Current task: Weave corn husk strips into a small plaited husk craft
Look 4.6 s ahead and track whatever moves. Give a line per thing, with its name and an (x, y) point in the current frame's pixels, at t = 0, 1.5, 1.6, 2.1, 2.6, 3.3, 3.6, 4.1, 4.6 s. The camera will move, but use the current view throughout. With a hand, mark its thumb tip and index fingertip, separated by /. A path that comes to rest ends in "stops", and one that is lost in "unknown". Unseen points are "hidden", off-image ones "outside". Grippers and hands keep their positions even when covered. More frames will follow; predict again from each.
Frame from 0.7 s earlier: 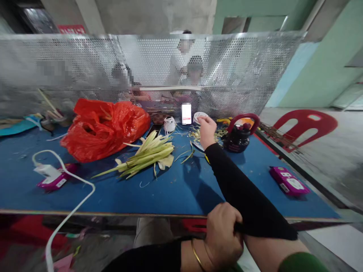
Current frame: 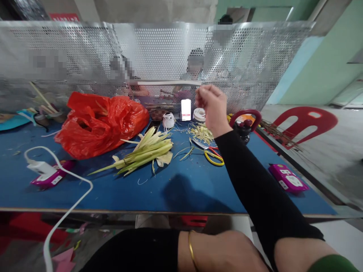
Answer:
left hand: (271, 252)/(265, 257) (243, 245)/(250, 240) unknown
right hand: (200, 91)/(200, 93) (187, 115)/(187, 118) (184, 116)/(184, 118) (176, 117)/(177, 121) (183, 130)/(184, 127) (192, 132)/(191, 134) (250, 79)/(241, 79) unknown

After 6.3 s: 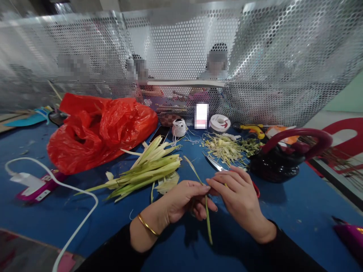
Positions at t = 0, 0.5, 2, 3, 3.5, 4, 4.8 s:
knotted green corn husk strips: (206, 193) (196, 177) (201, 180) (200, 187) (195, 182) (205, 192) (199, 183)
left hand: (211, 185)/(216, 195) (196, 171)/(203, 170) (201, 177)/(207, 176) (206, 179)/(209, 182) (197, 173)/(202, 173) (213, 187)/(215, 189) (200, 179)/(205, 180)
right hand: (217, 183)/(207, 181) (207, 189)/(205, 193) (218, 182)/(216, 181) (205, 206)/(195, 202) (209, 198)/(203, 197) (206, 201)/(200, 204) (211, 190)/(207, 177)

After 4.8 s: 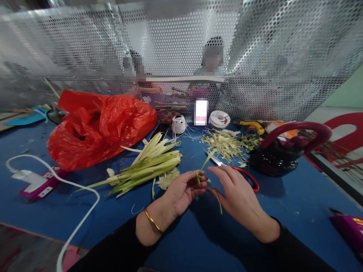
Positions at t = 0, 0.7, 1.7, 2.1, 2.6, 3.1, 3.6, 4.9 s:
knotted green corn husk strips: (199, 178) (212, 193) (207, 184) (208, 185) (209, 183) (209, 186) (206, 186) (224, 214)
left hand: (200, 174)/(205, 174) (219, 192)/(221, 199) (212, 184)/(216, 187) (211, 185)/(217, 189) (211, 184)/(217, 187) (213, 192)/(218, 194) (219, 198)/(220, 201) (224, 223)/(232, 229)
right hand: (211, 184)/(207, 172) (216, 178)/(213, 172) (218, 178)/(220, 186) (218, 182)/(226, 194) (218, 182)/(224, 191) (212, 183)/(215, 190) (208, 186)/(207, 189) (207, 181)/(212, 187)

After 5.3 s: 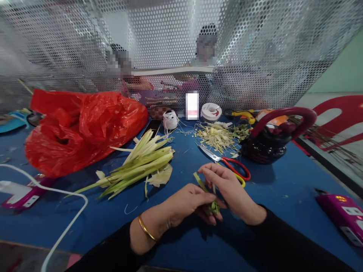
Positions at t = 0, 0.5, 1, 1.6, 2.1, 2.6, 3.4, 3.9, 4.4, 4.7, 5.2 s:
knotted green corn husk strips: (213, 204) (206, 186) (206, 182) (203, 177) (201, 177) (202, 179) (206, 176) (203, 175) (202, 176) (210, 188) (209, 197)
left hand: (219, 195)/(223, 209) (209, 177)/(214, 192) (206, 175)/(211, 185) (197, 170)/(203, 182) (194, 169)/(192, 188) (198, 172)/(198, 187) (204, 171)/(201, 177) (210, 177)/(208, 186) (204, 173)/(204, 186) (216, 191)/(212, 207) (220, 204)/(214, 217)
right hand: (202, 168)/(201, 175) (205, 169)/(208, 178) (211, 169)/(211, 176) (219, 164)/(214, 172) (209, 166)/(206, 174) (205, 172)/(208, 184) (208, 169)/(210, 180) (206, 171)/(203, 166) (209, 168)/(208, 160) (205, 174)/(203, 176) (200, 181)/(203, 189)

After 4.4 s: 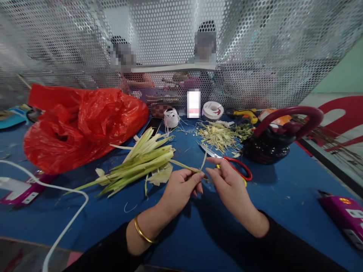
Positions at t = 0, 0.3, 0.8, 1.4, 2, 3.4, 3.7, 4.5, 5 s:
knotted green corn husk strips: (202, 175) (211, 188) (210, 197) (203, 183) (197, 167) (201, 171) (202, 172) (203, 177) (205, 181)
left hand: (205, 172)/(205, 185) (217, 191)/(213, 207) (221, 204)/(215, 217) (206, 173)/(206, 187) (201, 170)/(201, 164) (204, 176)/(205, 169) (204, 174)/(204, 173) (204, 170)/(206, 178) (211, 182)/(208, 184)
right hand: (210, 167)/(209, 159) (206, 173)/(204, 175) (201, 180)/(204, 189) (207, 177)/(209, 187) (200, 181)/(202, 189) (211, 170)/(210, 172) (206, 175)/(206, 184) (208, 168)/(209, 174) (210, 167)/(209, 170)

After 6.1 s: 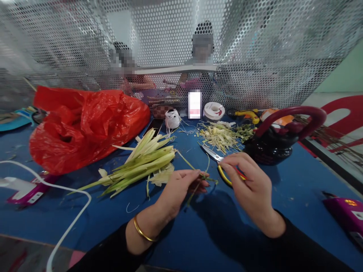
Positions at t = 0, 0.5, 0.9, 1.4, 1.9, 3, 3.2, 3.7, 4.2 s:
knotted green corn husk strips: (204, 178) (201, 176) (200, 175) (201, 169) (197, 167) (199, 167) (201, 170) (215, 168) (210, 183)
left hand: (203, 170)/(210, 178) (207, 173)/(204, 174) (203, 170)/(201, 171) (205, 173)/(204, 166) (198, 170)/(198, 167) (203, 170)/(203, 168) (206, 174)/(207, 169) (195, 169)/(200, 164) (217, 189)/(221, 188)
right hand: (223, 165)/(218, 167) (206, 177)/(208, 187) (208, 176)/(208, 183) (197, 184)/(199, 195) (199, 185)/(202, 199) (205, 172)/(201, 168) (205, 171)/(206, 170) (219, 162)/(219, 166) (211, 175)/(213, 181)

